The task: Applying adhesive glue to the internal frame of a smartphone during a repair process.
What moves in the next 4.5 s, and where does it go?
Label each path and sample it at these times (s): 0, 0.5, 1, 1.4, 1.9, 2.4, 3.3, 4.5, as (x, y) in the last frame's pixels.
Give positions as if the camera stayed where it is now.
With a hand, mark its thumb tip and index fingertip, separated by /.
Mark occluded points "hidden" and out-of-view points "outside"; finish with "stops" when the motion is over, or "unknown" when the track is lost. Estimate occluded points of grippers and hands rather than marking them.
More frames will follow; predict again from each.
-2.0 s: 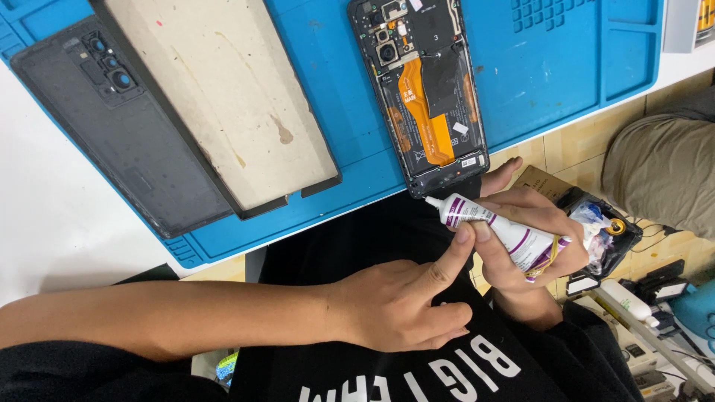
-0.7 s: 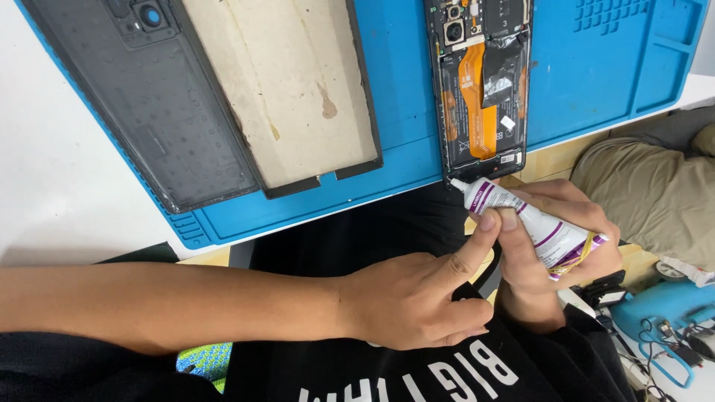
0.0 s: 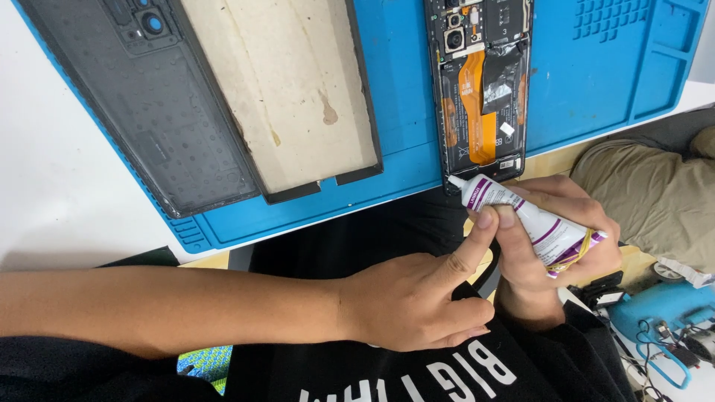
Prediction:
white and purple glue tube: (528, 223) (532, 217) (531, 216) (531, 213) (528, 208) (532, 206) (532, 199) (535, 169)
left hand: (487, 317)/(460, 313) (489, 316)/(462, 312) (490, 314)/(464, 311) (491, 315)/(468, 309) (492, 315)/(468, 309) (493, 318)/(471, 309) (499, 315)/(479, 301) (503, 301)/(485, 285)
right hand: (495, 199)/(519, 204) (496, 197)/(519, 196) (494, 195)/(521, 195) (497, 190)/(524, 192) (492, 182)/(518, 188) (491, 185)/(526, 186) (493, 178)/(522, 183) (498, 147)/(527, 150)

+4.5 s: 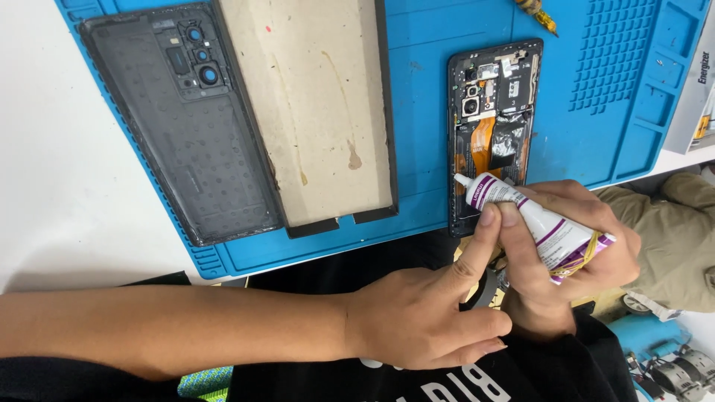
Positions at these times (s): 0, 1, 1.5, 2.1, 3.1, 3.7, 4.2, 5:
white and purple glue tube: (535, 221) (542, 204) (541, 198) (544, 186) (540, 166) (540, 157) (542, 154) (546, 146)
left hand: (504, 339)/(487, 323) (508, 328)/(500, 315) (508, 327)/(500, 314) (515, 318)/(500, 305) (510, 302)/(501, 291) (511, 296)/(504, 289) (517, 296)/(506, 293) (516, 290)/(512, 286)
right hand: (503, 198)/(529, 203) (505, 180)/(534, 185) (504, 174)/(532, 172) (506, 163)/(535, 162) (497, 142)/(533, 145) (497, 133)/(537, 135) (501, 129)/(541, 132) (501, 121)/(539, 122)

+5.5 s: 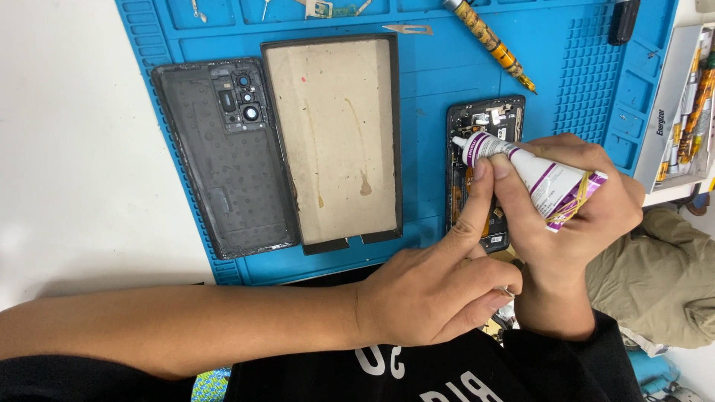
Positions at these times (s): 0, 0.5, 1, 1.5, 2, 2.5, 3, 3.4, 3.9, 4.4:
white and purple glue tube: (531, 174) (529, 167) (533, 160) (539, 152) (541, 147) (544, 142) (547, 141) (547, 144) (551, 144) (553, 146)
left hand: (503, 292)/(508, 288) (505, 290)/(508, 286) (507, 286)/(508, 288) (514, 289)/(517, 288) (520, 275)/(524, 269) (524, 263)/(531, 259) (532, 262)/(539, 258) (530, 262)/(540, 261) (534, 263)/(544, 258) (535, 264)/(548, 261)
right hand: (492, 152)/(521, 152) (490, 145)/(519, 148) (492, 138)/(527, 144) (499, 133)/(533, 138) (502, 133)/(531, 129) (501, 128)/(533, 117) (507, 126)/(537, 119) (505, 128)/(536, 120) (510, 126)/(541, 122) (514, 127)/(545, 123)

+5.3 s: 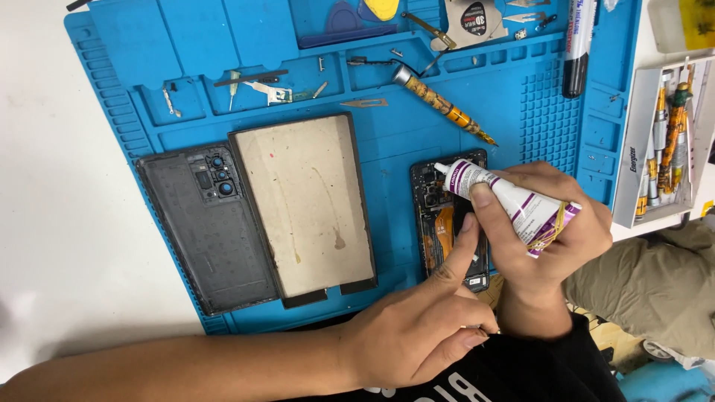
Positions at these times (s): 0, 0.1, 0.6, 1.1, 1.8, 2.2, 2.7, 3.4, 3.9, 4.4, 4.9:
white and purple glue tube: (511, 201) (512, 200) (523, 194) (534, 188) (550, 183) (558, 179) (566, 178) (576, 180) (632, 187) (709, 161) (712, 168)
left hand: (479, 338)/(489, 329) (482, 347)/(486, 340) outside/(492, 397) outside/(458, 385) (465, 400)/(457, 376) outside/(456, 378) outside/(459, 378) outside/(468, 380) outside/(484, 355) (479, 367)/(477, 346) (462, 343)/(479, 342)
right hand: (477, 180)/(503, 182) (479, 181)/(503, 181) (489, 176)/(516, 176) (502, 169)/(529, 177) (519, 161)/(551, 178) (527, 158)/(560, 183) (537, 156)/(565, 183) (546, 159)/(569, 182) (608, 161)/(619, 186) outside/(657, 188) outside/(652, 176)

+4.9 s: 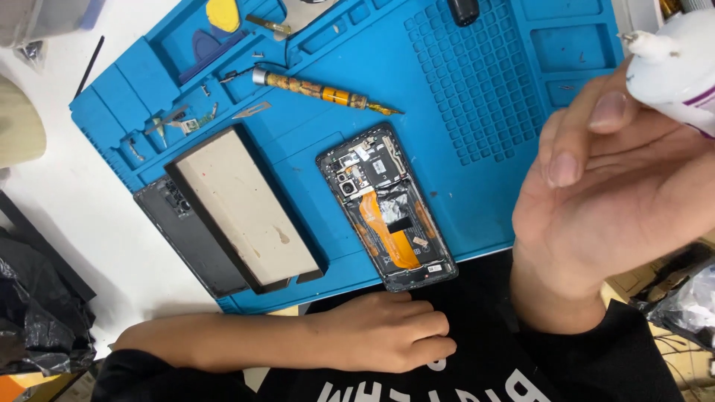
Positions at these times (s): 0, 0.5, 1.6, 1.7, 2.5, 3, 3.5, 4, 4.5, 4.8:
white and purple glue tube: (679, 73) (629, 88) outside outside outside outside outside outside outside outside
left hand: (435, 337)/(450, 338) outside outside outside outside outside outside outside outside outside
right hand: outside/(605, 105) (691, 141)/(600, 31) outside outside outside outside/(478, 399) outside/(478, 397) outside/(475, 389) outside outside

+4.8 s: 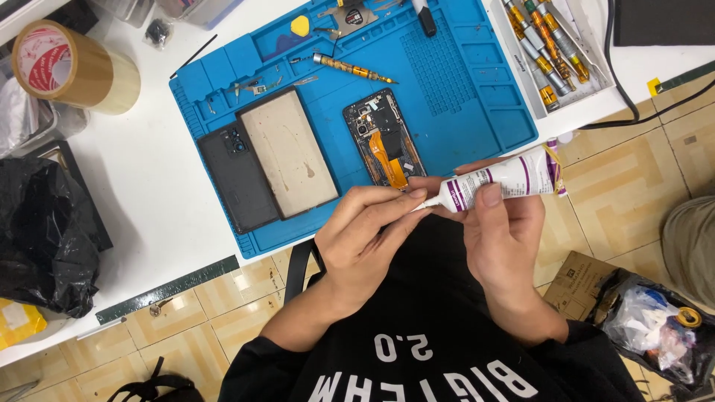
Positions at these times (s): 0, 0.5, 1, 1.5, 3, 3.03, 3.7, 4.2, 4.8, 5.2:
white and purple glue tube: (500, 181) (466, 177) (470, 196) (467, 199) (501, 166) (505, 150) outside (447, 78) stops
small white glue cap: (425, 204) hidden hidden hidden (496, 229) (500, 213) hidden hidden (462, 123) (462, 123)
shallow black-edged cardboard tray: (287, 153) (287, 153) (287, 153) (287, 153) (287, 153) (287, 153) (287, 158) (238, 111) (199, 90) (194, 89)
orange patterned precision screwdriver: (353, 69) (353, 69) (353, 69) (353, 69) (353, 69) (353, 69) (353, 69) (339, 45) hidden hidden
left hand: (428, 214)/(416, 194) (451, 244)/(473, 236) (456, 273)/(498, 279) (474, 290)/(499, 290) (453, 261)/(452, 233) (432, 249)/(429, 222) (320, 216)/(319, 210) (278, 176)/(279, 176) (195, 134)/(178, 104) (257, 176)/(161, 155)
right hand: (487, 189)/(460, 170) (482, 176)/(444, 189) (482, 195)/(450, 206) (476, 208)/(447, 224) (504, 167)/(484, 189) (500, 154)/(491, 175) (357, 82)/(361, 61) (355, 60)/(354, 43) (523, 87)/(531, 75) (356, 190)/(400, 130)

